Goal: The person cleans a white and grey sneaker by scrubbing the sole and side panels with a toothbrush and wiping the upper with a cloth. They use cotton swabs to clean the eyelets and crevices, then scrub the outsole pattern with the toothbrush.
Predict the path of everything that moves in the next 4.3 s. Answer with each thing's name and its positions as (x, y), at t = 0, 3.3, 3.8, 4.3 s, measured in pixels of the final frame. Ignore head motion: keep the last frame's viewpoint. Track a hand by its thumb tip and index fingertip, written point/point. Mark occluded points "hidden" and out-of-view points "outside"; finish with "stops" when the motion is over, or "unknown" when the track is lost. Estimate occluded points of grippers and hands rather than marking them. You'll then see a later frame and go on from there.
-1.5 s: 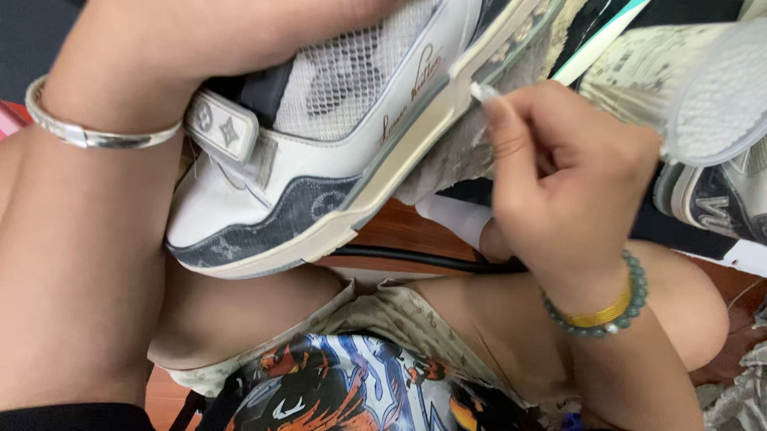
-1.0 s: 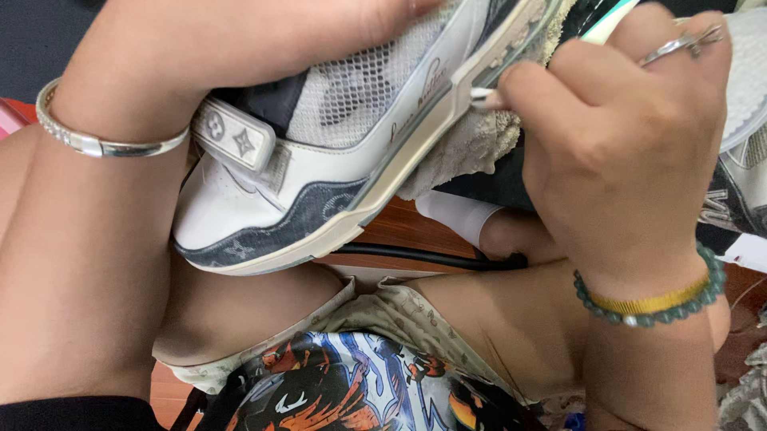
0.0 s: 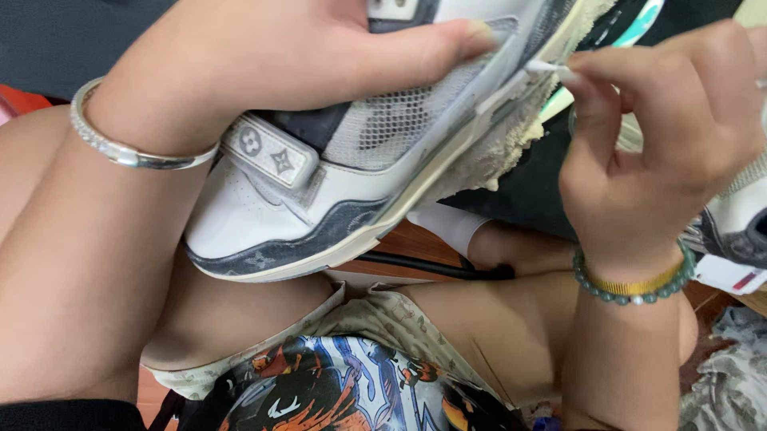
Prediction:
white and grey sneaker: (372, 138) hidden hidden (336, 127)
white cotton swab: (563, 73) (479, 143) (530, 102) (619, 105)
right hand: (578, 90)/(575, 84) (479, 138)/(477, 159) (542, 111)/(539, 126) (609, 95)/(605, 120)

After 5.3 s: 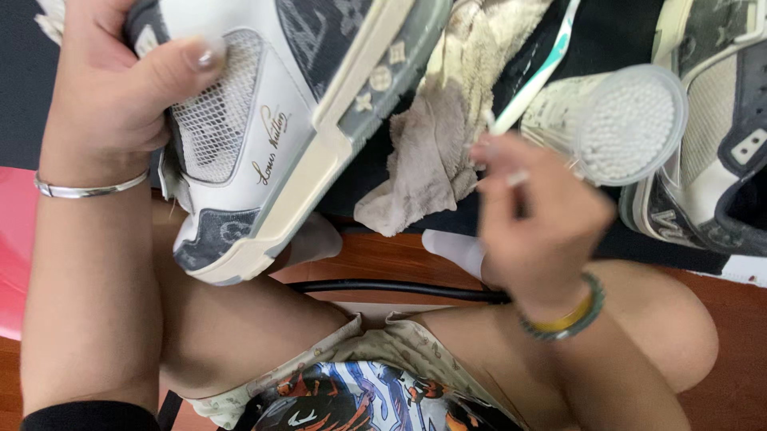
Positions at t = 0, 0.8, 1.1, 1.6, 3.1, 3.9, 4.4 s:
white and grey sneaker: (294, 120) (240, 90) (296, 109) (242, 188) (296, 229) (370, 269) (371, 262)
white cotton swab: (509, 180) outside stops
beige cleaning cloth: (437, 126) (490, 152) (600, 84) (475, 126) (521, 264) (499, 59) (550, 181)
left hand: (219, 65)/(223, 22) (239, 244)/(143, 238) (279, 246)/(201, 252) (229, 336)/(145, 270) (388, 309)/(288, 235) (340, 336)/(254, 283) (368, 343)/(290, 300)
right hand: (496, 156)/(490, 133) (526, 162)/(552, 148) (605, 132)/(610, 63) (422, 246)/(446, 150) (478, 383)/(510, 300) (582, 33)/outside (619, 272)/(571, 142)

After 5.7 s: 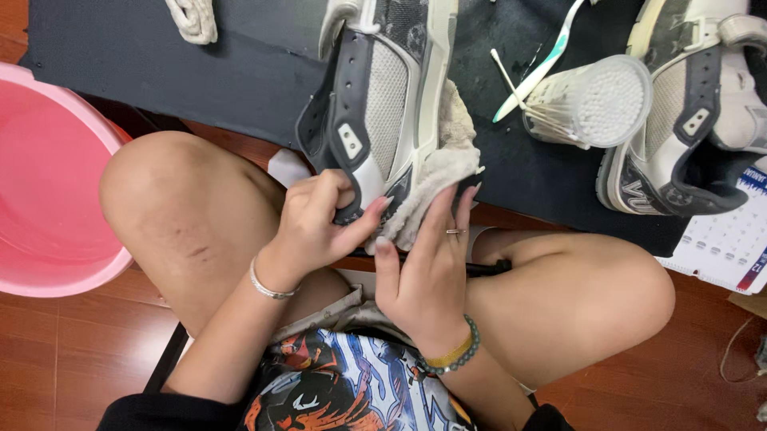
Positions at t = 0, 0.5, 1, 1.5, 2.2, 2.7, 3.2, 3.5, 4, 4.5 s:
white and grey sneaker: (383, 108) (361, 100) (352, 103) (355, 103) (362, 96) (339, 96) (344, 88) stops
beige cleaning cloth: (441, 168) (451, 98) (403, 67) (419, 75) (442, 114) (454, 97) stops
white and green toothbrush: (551, 56) (551, 56) (551, 56) (551, 56) (551, 56) (551, 56) (550, 13) (528, 7) outside outside
left hand: (381, 200)/(350, 196) (361, 185)/(340, 138) (358, 178)/(331, 171) (361, 185)/(321, 191) (349, 177)/(321, 181) (335, 173)/(300, 183) (329, 176)/(308, 171) stops
right hand: (381, 237)/(454, 181) (421, 141)/(466, 83) (399, 57)/outside (393, 146)/(398, 77) (451, 168)/(423, 122) (513, 84)/(519, 76) (516, 83)/(522, 70) (494, 96)/(513, 77) (497, 121)/(505, 102) (509, 86)/(539, 77)

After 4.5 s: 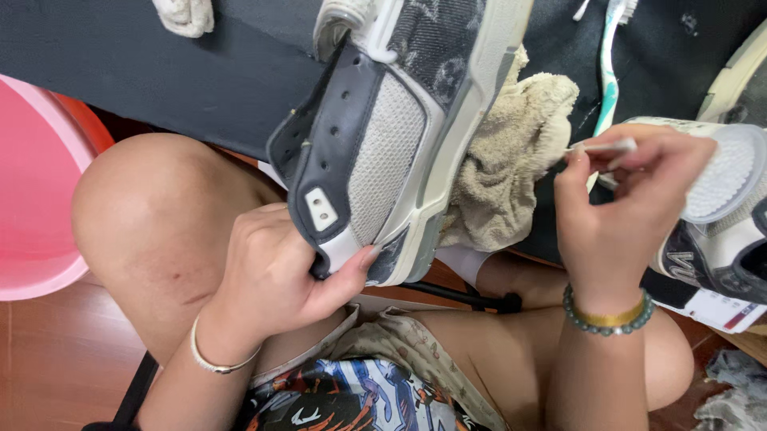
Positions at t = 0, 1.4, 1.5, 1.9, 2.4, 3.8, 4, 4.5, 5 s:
white and grey sneaker: (395, 138) (387, 138) (386, 139) (392, 138) (389, 132) (394, 132) (396, 130) (399, 131) (400, 122)
white cotton swab: (599, 147) (528, 171) (514, 183) (601, 92) hidden (521, 156) (538, 168) (517, 146) (483, 101)
left hand: (369, 249)/(342, 240) (366, 258)/(340, 246) (366, 258)/(340, 246) (370, 256)/(343, 242) (368, 258)/(341, 244) (372, 257)/(346, 244) (371, 258)/(341, 249) (370, 263)/(354, 229) (379, 266)/(355, 243)
right hand: (580, 155)/(628, 164) (518, 179)/(518, 181) (504, 184)/(504, 181) (580, 105)/(586, 110) unknown

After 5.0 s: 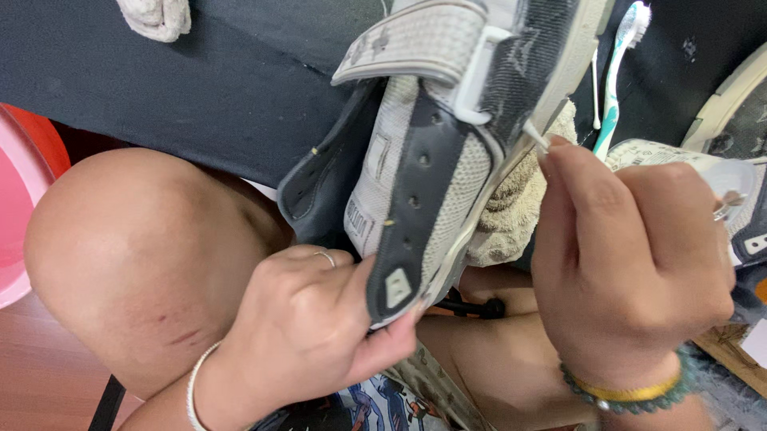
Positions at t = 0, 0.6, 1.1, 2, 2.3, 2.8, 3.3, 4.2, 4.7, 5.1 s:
white and grey sneaker: (437, 150) (430, 157) (430, 154) (438, 151) (438, 150) (435, 154) (442, 151) (433, 155) (436, 156) (434, 167)
white cotton swab: (542, 141) (533, 143) (580, 233) (617, 172) (599, 182) (570, 197) (543, 211) (564, 192) (676, 192) (575, 210)
left hand: (413, 306)/(387, 281) (415, 306)/(377, 283) (413, 306)/(376, 279) (407, 320)/(380, 275) (407, 324)/(382, 267) (401, 311)/(383, 268) (405, 321)/(386, 276) (404, 308)/(387, 286) (403, 303)/(382, 285) (370, 296)/(343, 265)
right hand: (578, 186)/(563, 157) (546, 157)/(559, 163) (583, 164)/(577, 212) (582, 157)/(588, 162) (566, 153)/(584, 162) (570, 153)/(596, 164) (520, 170)/(547, 180) (538, 144)/(560, 159) (618, 142)/(645, 151) (555, 183)/(575, 193)

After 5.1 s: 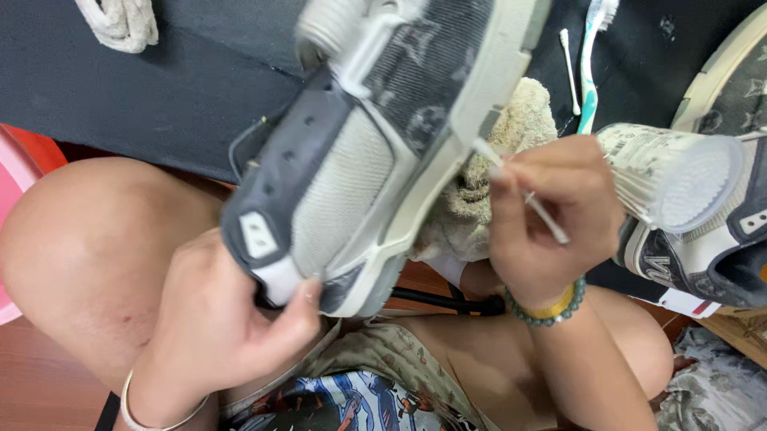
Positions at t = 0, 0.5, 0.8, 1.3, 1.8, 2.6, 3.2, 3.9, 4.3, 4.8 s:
white and grey sneaker: (378, 156) (376, 154) (384, 148) (373, 153) (349, 144) (371, 166) (375, 196) (376, 200) (350, 219) (364, 223)
white cotton swab: (521, 189) (511, 156) (478, 195) (524, 138) (492, 190) (454, 217) (480, 203) (409, 285) (417, 262) (417, 263)
left hand: (321, 282)/(293, 252) (323, 245)/(297, 222) (327, 246)/(302, 219) (316, 246)/(297, 223) (281, 206)/(265, 187) (333, 240)/(294, 228) (338, 243)/(301, 221) (353, 252)/(314, 223) (351, 255)/(311, 212) (352, 252)/(318, 225)
right hand: (500, 163)/(520, 171) (516, 154)/(525, 162) (489, 171)/(480, 182) (543, 126)/(541, 138) (489, 173)/(494, 181) (465, 191)/(458, 202) (487, 207)/(474, 206) (425, 276)/(421, 286) (416, 252)/(419, 261) (420, 256)/(425, 270)

